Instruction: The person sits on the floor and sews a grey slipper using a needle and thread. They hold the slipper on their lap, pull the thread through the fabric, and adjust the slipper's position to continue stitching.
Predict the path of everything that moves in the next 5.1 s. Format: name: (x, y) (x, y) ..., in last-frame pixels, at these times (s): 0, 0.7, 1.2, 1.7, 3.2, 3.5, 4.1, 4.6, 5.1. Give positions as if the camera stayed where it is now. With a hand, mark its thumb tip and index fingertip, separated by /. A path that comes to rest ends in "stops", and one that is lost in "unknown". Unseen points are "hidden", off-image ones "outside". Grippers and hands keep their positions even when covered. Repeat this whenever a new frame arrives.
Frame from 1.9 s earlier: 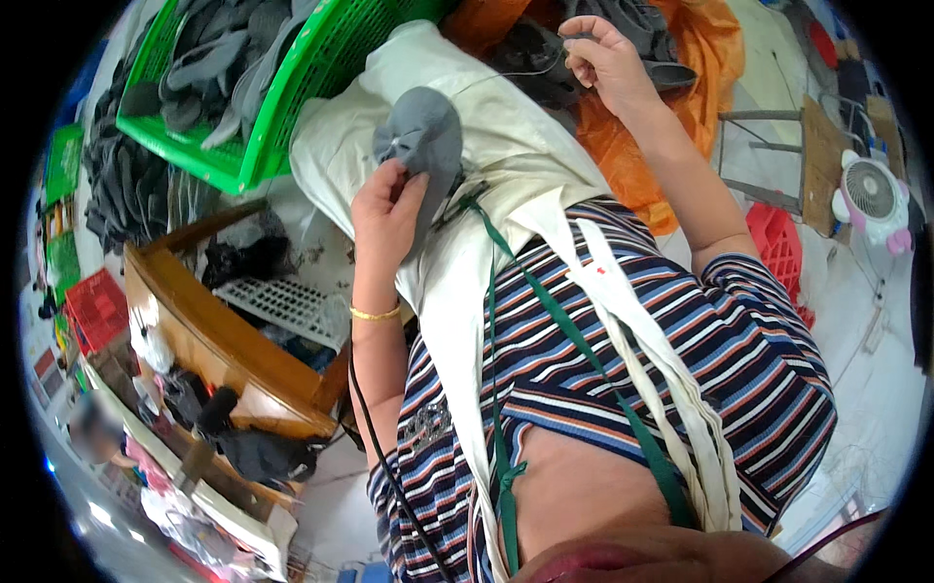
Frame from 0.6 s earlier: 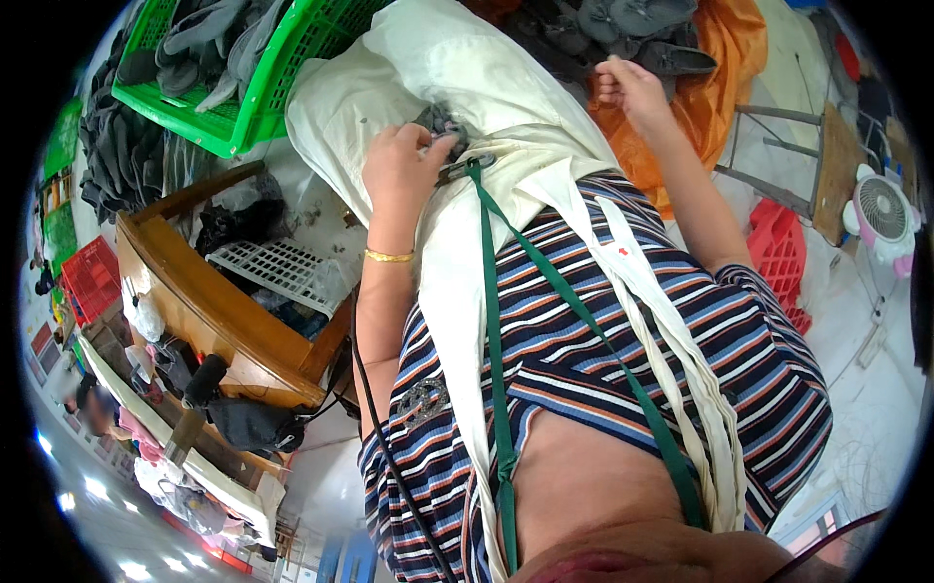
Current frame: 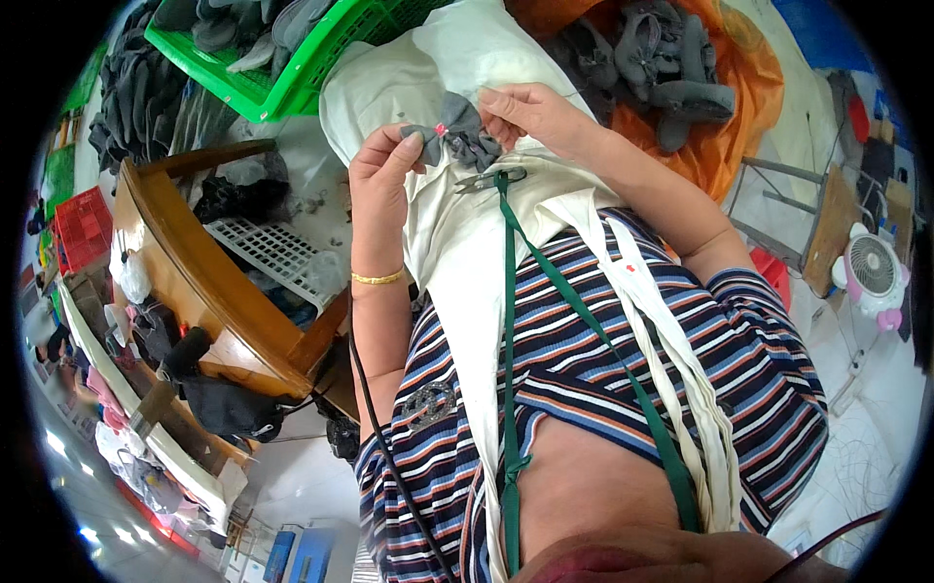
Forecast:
grey fabric bow: (439, 130) (463, 153) (466, 165) (476, 183) (481, 190) (479, 187) (463, 205) (485, 196) (485, 192)
sewing needle with thread: (480, 93) (477, 122) (510, 110) (497, 163) (484, 175) (477, 175) (464, 190) (489, 179) (486, 173)
left hand: (413, 140)/(415, 132) (459, 153)/(461, 142) (462, 175)/(459, 158) (463, 185)/(465, 167) (476, 194)/(476, 178) (476, 191)/(475, 173) (458, 202)/(457, 182) (478, 196)/(479, 179) (480, 192)/(479, 175)
right hand: (480, 100)/(482, 130) (484, 141)/(479, 133) (509, 123)/(497, 123) (502, 171)/(501, 164) (503, 182)/(493, 184) (497, 181)/(491, 182) (491, 199)/(481, 192) (517, 189)/(495, 191) (501, 186)/(487, 188)

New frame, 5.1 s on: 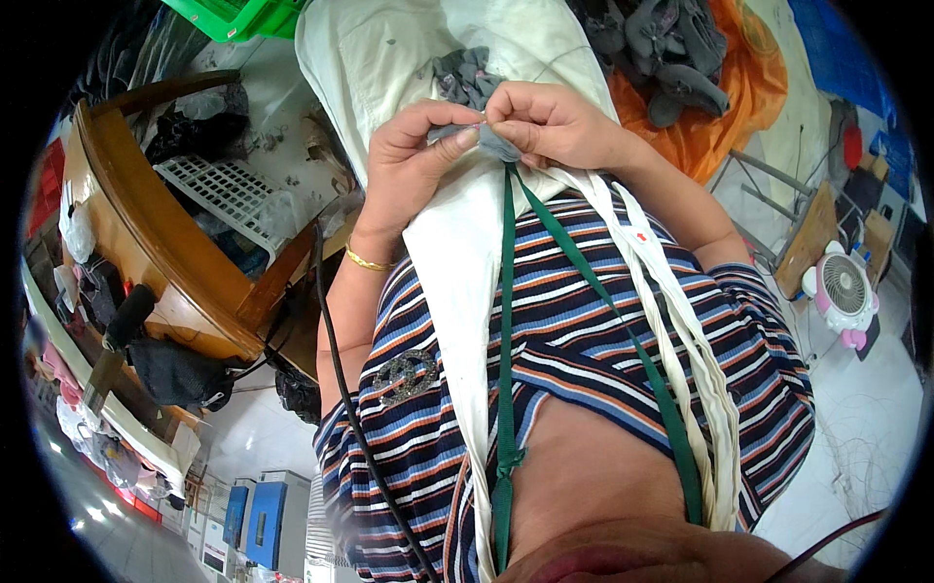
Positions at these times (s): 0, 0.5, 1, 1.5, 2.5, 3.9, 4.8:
grey fabric bow: (479, 137) (487, 129) (453, 108) (447, 79) (524, 39) (435, 109) (451, 117)
sewing needle with thread: (483, 117) (471, 109) (455, 100) (774, 38) hidden (454, 80) (450, 84)
left hand: (473, 136)/(475, 118) (482, 136)/(482, 121) (463, 100)/(455, 87) (460, 76)/(450, 68) unknown
right hand: (498, 133)/(481, 133) (488, 115)/(470, 108) (471, 120)/(468, 116) (817, 59)/(811, 74) (546, 62)/(546, 53) (473, 84)/(465, 80) (466, 86)/(465, 88)

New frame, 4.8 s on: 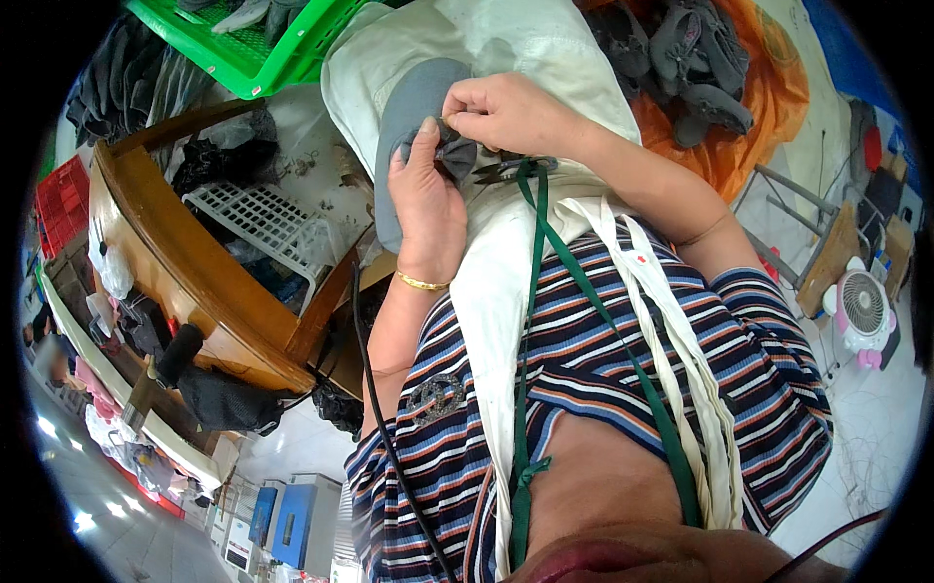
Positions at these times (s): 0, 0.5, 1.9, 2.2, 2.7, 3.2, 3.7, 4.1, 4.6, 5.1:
grey slipper: (414, 128) (413, 129) (469, 94) (474, 98) (474, 97) (468, 90) (467, 92) (469, 90) (465, 91) (461, 89)
grey fabric bow: (448, 152) (444, 151) (473, 112) (454, 126) (473, 126) (476, 126) (476, 127) (479, 128) (497, 132) (498, 134)
sewing needle with thread: (444, 121) (443, 118) (677, 25) (667, 42) (598, 54) (492, 126) (491, 126) (494, 126) (500, 136) (502, 135)
left hand: (427, 123)/(427, 117) (421, 123)/(423, 119) (487, 127)/(481, 98) (461, 138)/(448, 111) (470, 127)/(475, 127) (465, 126)/(474, 125) (465, 129)/(476, 126) (467, 128)/(475, 121) (483, 135)/(485, 126) (494, 139)/(494, 130)
right hand: (458, 122)/(458, 123) (455, 126)/(454, 119) (728, 27)/(720, 28) (695, 28)/(690, 30) (612, 47)/(606, 48) (516, 135)/(504, 129) (517, 135)/(503, 128) (513, 133)/(505, 131) (511, 137)/(506, 143) (507, 138)/(506, 136)

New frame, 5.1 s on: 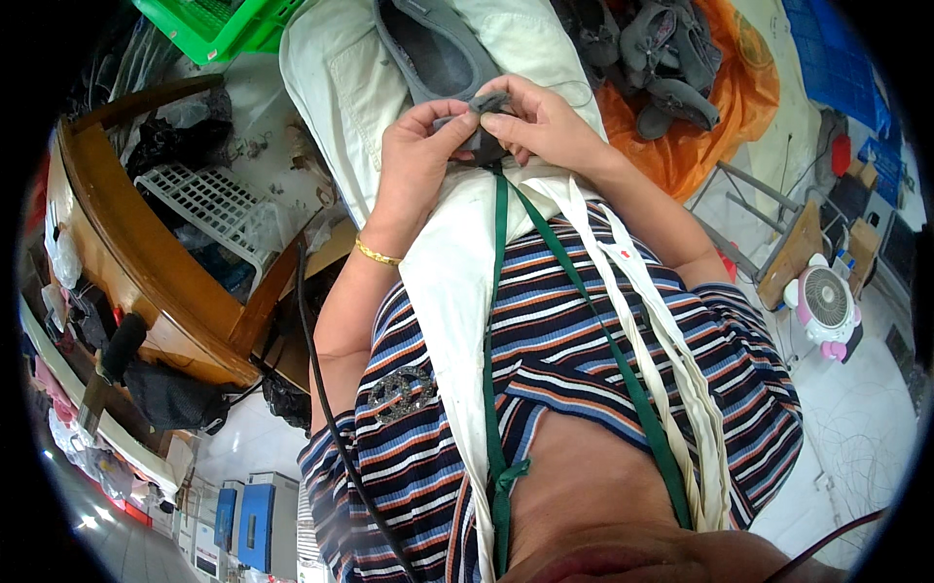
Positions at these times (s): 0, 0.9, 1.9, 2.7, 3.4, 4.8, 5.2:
grey slipper: (441, 61) (439, 59) (435, 68) (429, 70) (426, 74) (417, 86) (433, 81)
grey fabric bow: (476, 112) (463, 114) (458, 140) (451, 142) (451, 146) (451, 141) (448, 136)
sewing needle with thread: (480, 114) (458, 91) (559, 61) (470, 106) (449, 124) (422, 55) (431, 86)
left hand: (471, 117)/(471, 108) (460, 114)/(458, 111) (441, 146)/(443, 131) (435, 152)/(437, 142) (436, 157)/(437, 148) (429, 151)/(434, 138) (434, 147)/(431, 134)
right hand: (486, 117)/(484, 116) (463, 92)/(462, 82) (588, 49)/(576, 66) (491, 99)/(479, 102) (469, 126)/(458, 124) (420, 48)/(419, 74) outside

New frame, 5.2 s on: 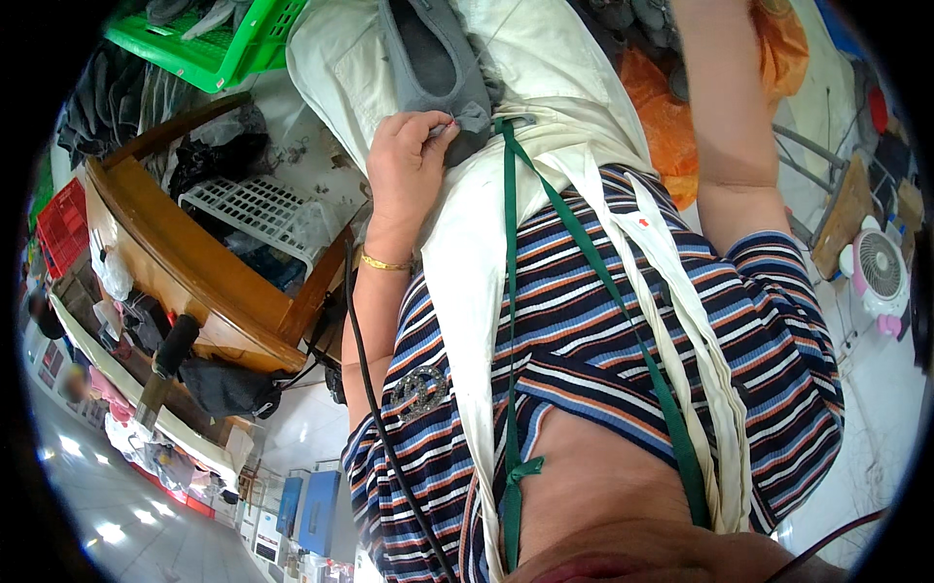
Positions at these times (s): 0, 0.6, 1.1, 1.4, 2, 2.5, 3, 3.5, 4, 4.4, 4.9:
grey slipper: (436, 73) (433, 76) (433, 75) (434, 76) (428, 61) (428, 30) (442, 68) (428, 61) (421, 63) (430, 76) (401, 44)
grey fabric bow: (463, 122) (450, 128) (451, 128) (448, 127) (453, 138) (457, 130) (462, 122) (461, 123) (454, 123) (453, 113) (419, 99)
sewing needle with thread: (431, 78) (453, 116) (453, 118) (449, 113) (445, 114) (372, 110) (406, 91) (432, 79) (417, 71) (419, 30) (433, 30)
left hand: (451, 135)/(444, 123) (445, 134)/(433, 128) (444, 134)/(433, 126) (437, 137)/(431, 129) (443, 149)/(445, 127) (448, 145)/(452, 131) (446, 139)/(445, 118) (443, 136)/(440, 117) (447, 133)/(441, 122) (446, 131)/(425, 122) (386, 138)/(358, 133)

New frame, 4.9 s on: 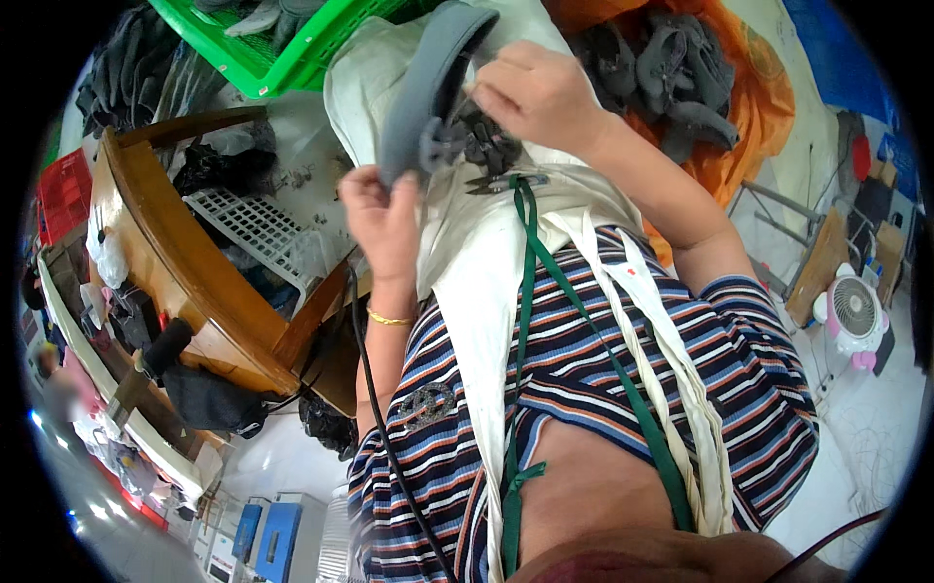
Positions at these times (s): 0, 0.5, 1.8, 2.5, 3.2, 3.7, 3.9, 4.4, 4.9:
grey slipper: (433, 90) (421, 125) (450, 143) (442, 147) (451, 150) (448, 143) (444, 131) (456, 119) (433, 132)
grey fabric bow: (441, 144) (375, 99) (422, 122) (415, 126) (418, 138) (409, 136) (411, 116) (394, 122) (379, 128)
sewing needle with thread: (470, 85) (530, 71) (426, 101) (430, 54) (476, 90) (491, 73) (469, 77) (447, 93) (431, 105)
left hand: (406, 176)/(381, 167) (342, 77)/(329, 71) (420, 136)/(411, 133) (397, 127)/(402, 139) (404, 143)/(403, 164) (397, 138)/(395, 159) (402, 120)/(389, 135) (412, 102)/(381, 116) (381, 122)/(381, 126)
right hand: (476, 90)/(493, 88) (540, 71)/(546, 65) (435, 132)/(457, 110) (455, 29)/(460, 65) (477, 81)/(490, 128) (485, 68)/(507, 112) (466, 72)/(480, 126) (442, 203)/(440, 197) (445, 103)/(439, 105)

